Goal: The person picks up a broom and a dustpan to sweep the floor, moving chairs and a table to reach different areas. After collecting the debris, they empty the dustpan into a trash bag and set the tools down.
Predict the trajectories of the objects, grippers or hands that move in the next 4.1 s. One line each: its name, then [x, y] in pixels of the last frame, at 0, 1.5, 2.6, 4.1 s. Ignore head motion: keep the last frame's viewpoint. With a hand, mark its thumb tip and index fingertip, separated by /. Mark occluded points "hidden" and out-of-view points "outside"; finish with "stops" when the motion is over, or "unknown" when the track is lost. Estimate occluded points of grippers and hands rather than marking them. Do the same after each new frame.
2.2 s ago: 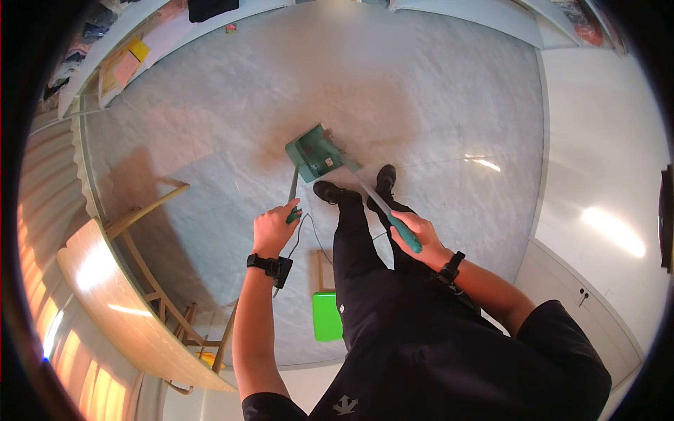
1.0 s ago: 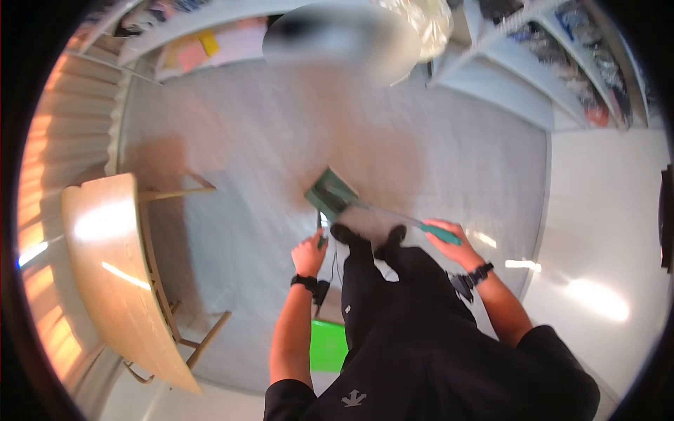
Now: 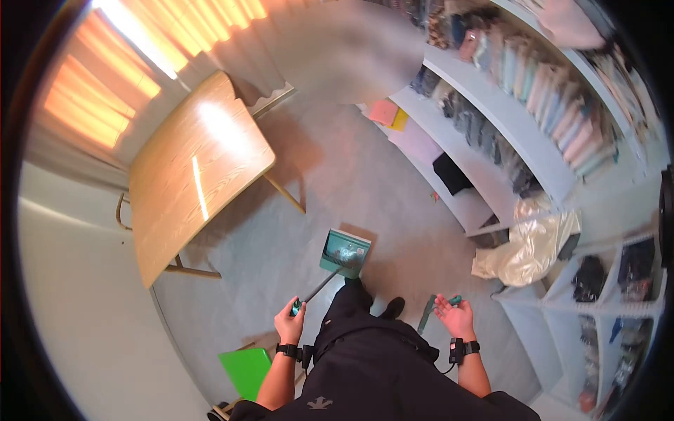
green long-handled dustpan: [344, 255] [295, 76] [290, 165] [384, 416]
green broom with grey pole: [437, 307] [332, 67] [290, 132] [306, 410]
left hand: [303, 303]/[295, 297] [291, 99]/[284, 101] [321, 159]/[322, 170] [422, 394]/[422, 391]
right hand: [461, 298]/[455, 297] [346, 67]/[345, 69] [289, 121]/[291, 128] [284, 405]/[290, 403]

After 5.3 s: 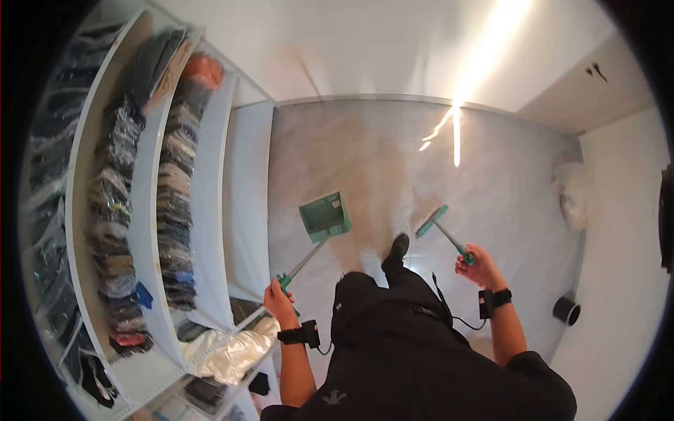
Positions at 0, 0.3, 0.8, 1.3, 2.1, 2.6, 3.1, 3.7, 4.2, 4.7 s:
green long-handled dustpan: [324, 218] [290, 187] [266, 158] [273, 149] [275, 153] [273, 165] [277, 171] [312, 208] [317, 216] [326, 246]
green broom with grey pole: [449, 236] [384, 158] [299, 102] [312, 113] [298, 129] [286, 154] [285, 169] [286, 193] [302, 228] [307, 234]
small blue and white carton: hidden hidden hidden hidden hidden hidden hidden hidden [332, 284] [411, 340]
left hand: [274, 281]/[281, 283] [263, 260]/[270, 261] [265, 196]/[271, 201] [284, 180]/[282, 188] [278, 178]/[278, 184] [286, 179]/[284, 183] [297, 182]/[294, 188] [344, 228]/[347, 231] [353, 237]/[357, 241] [355, 241]/[360, 247]
right hand: [472, 247]/[468, 252] [394, 171]/[405, 173] [336, 98]/[336, 99] [353, 101]/[362, 101] [319, 128]/[329, 130] [302, 153]/[311, 152] [301, 169]/[311, 168] [303, 185]/[313, 182] [320, 197]/[326, 191] [312, 196]/[317, 189]

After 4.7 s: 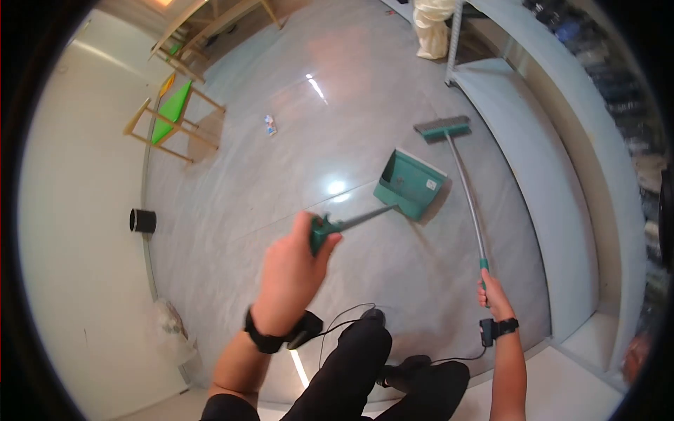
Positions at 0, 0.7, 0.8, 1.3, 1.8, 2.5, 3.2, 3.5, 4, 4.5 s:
green long-handled dustpan: [409, 186] [206, 206] [198, 198] [191, 113] [181, 103] [170, 112] [164, 132] [164, 132] [163, 127] [159, 127]
green broom with grey pole: [468, 195] [300, 95] [266, 74] [224, 33] [222, 32] [200, 45] [178, 76] [164, 85] [159, 77] [163, 88]
small blue and white carton: [271, 125] [271, 125] [271, 125] [271, 125] [271, 125] [271, 125] [271, 125] [263, 132] [255, 127] [268, 153]
left hand: [333, 238]/[311, 229] [206, 258]/[199, 250] [200, 236]/[194, 230] [183, 137]/[180, 142] [174, 119]/[171, 124] [173, 116]/[170, 119] [174, 110]/[169, 113] [174, 111]/[170, 114] [170, 117]/[167, 120] [168, 111]/[167, 112]
right hand: [486, 269]/[481, 284] [410, 148]/[424, 150] [373, 98]/[386, 90] [285, 17]/[292, 17] outside [239, 18]/[243, 19] [211, 40]/[219, 41] [195, 43]/[205, 45] [194, 30]/[203, 33] [196, 49]/[206, 53]

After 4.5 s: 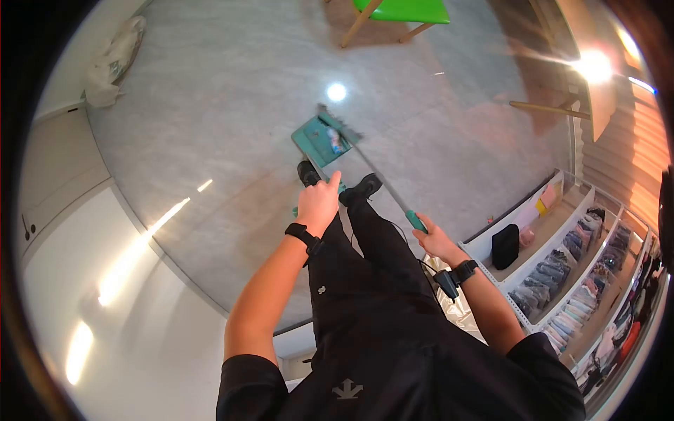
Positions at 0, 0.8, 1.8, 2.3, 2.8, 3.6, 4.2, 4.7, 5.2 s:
green long-handled dustpan: [319, 142] [318, 144] [294, 144] [237, 192] [154, 111] hidden hidden hidden [125, 24]
green broom with grey pole: [377, 174] [376, 178] [355, 175] [347, 163] [234, 6] [220, 0] stops
long beige cardboard scrap: hidden hidden hidden hidden hidden hidden hidden [94, 34] [123, 29]
left hand: [333, 193]/[335, 175] [323, 204]/[324, 185] [300, 203]/[296, 185] [229, 252]/[217, 239] [142, 206]/[136, 203] unknown
right hand: [415, 232]/[417, 215] [407, 234]/[409, 211] [410, 221]/[406, 200] [404, 223]/[403, 219] [272, 11]/[270, 21] unknown

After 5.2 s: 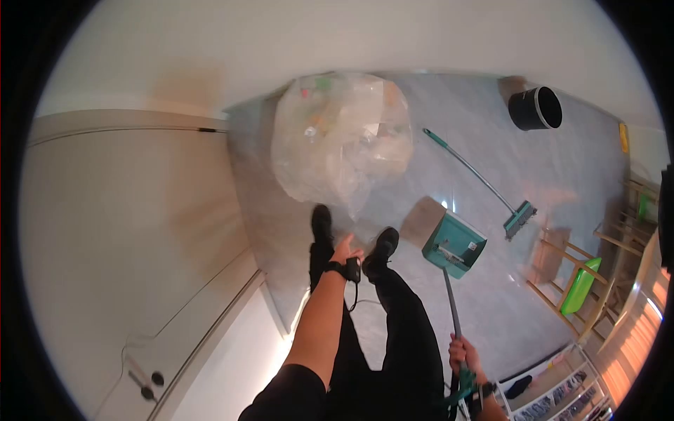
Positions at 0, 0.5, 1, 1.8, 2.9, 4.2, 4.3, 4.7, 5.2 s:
green long-handled dustpan: [454, 245] [441, 240] [456, 216] [422, 197] [279, 108] [307, 83] [312, 85] [307, 88] [296, 83]
small blue and white carton: hidden hidden hidden [409, 215] [297, 141] hidden hidden [295, 129] [273, 123]
translucent plastic trash bag: [341, 139] [348, 127] [327, 87] [370, 116] [320, 124] [328, 97] stops
long beige cardboard scrap: [450, 253] [438, 248] [448, 227] [412, 203] [277, 138] [289, 120] [290, 115] hidden hidden
left hand: [354, 240]/[355, 239] [330, 188]/[331, 193] [272, 137]/[246, 82] [322, 135]/[317, 121] [260, 105]/[271, 104] [232, 97]/[246, 102] [230, 96]/[244, 100] [234, 103]/[248, 106] [239, 103]/[251, 104]
right hand: [463, 335]/[457, 335] [440, 341]/[433, 338] [434, 343]/[425, 339] [366, 387]/[355, 374] outside/[295, 406] [328, 335]/[348, 325] [332, 330]/[352, 320] [333, 316]/[350, 304] [318, 316]/[338, 302]

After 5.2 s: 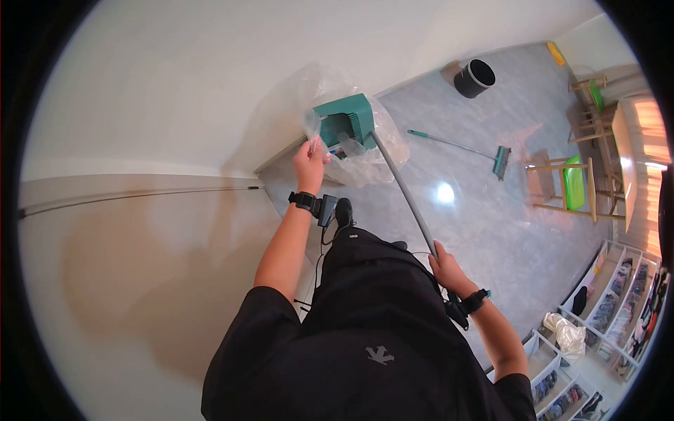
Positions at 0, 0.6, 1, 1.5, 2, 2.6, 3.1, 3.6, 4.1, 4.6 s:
green long-handled dustpan: [345, 122] [357, 124] [361, 128] [360, 123] [350, 109] [353, 117] [348, 103] [343, 106] [341, 110] [366, 122]
small blue and white carton: [338, 153] [338, 148] [337, 145] [337, 142] [329, 121] [331, 125] [326, 119] [323, 125] [331, 131] [354, 141]
translucent plastic trash bag: [352, 129] [358, 129] [361, 137] [355, 131] [353, 125] [342, 137] [348, 149] [344, 135] [340, 122] [335, 120]
left hand: [321, 142]/[324, 143] [324, 144]/[326, 140] [323, 147]/[324, 143] [352, 182]/[356, 171] [336, 169]/[335, 151] [343, 190]/[344, 190] [342, 204]/[347, 197] [325, 151]/[316, 148] [306, 147]/[303, 141] [310, 148]/[297, 137]
right hand: [429, 256]/[433, 243] [427, 238]/[432, 224] [428, 245]/[424, 240] [423, 249]/[413, 244] [418, 236]/[404, 233] [426, 247]/[413, 243] [431, 270]/[421, 261] [429, 270]/[418, 263] [421, 242]/[422, 237] [430, 253]/[433, 249]

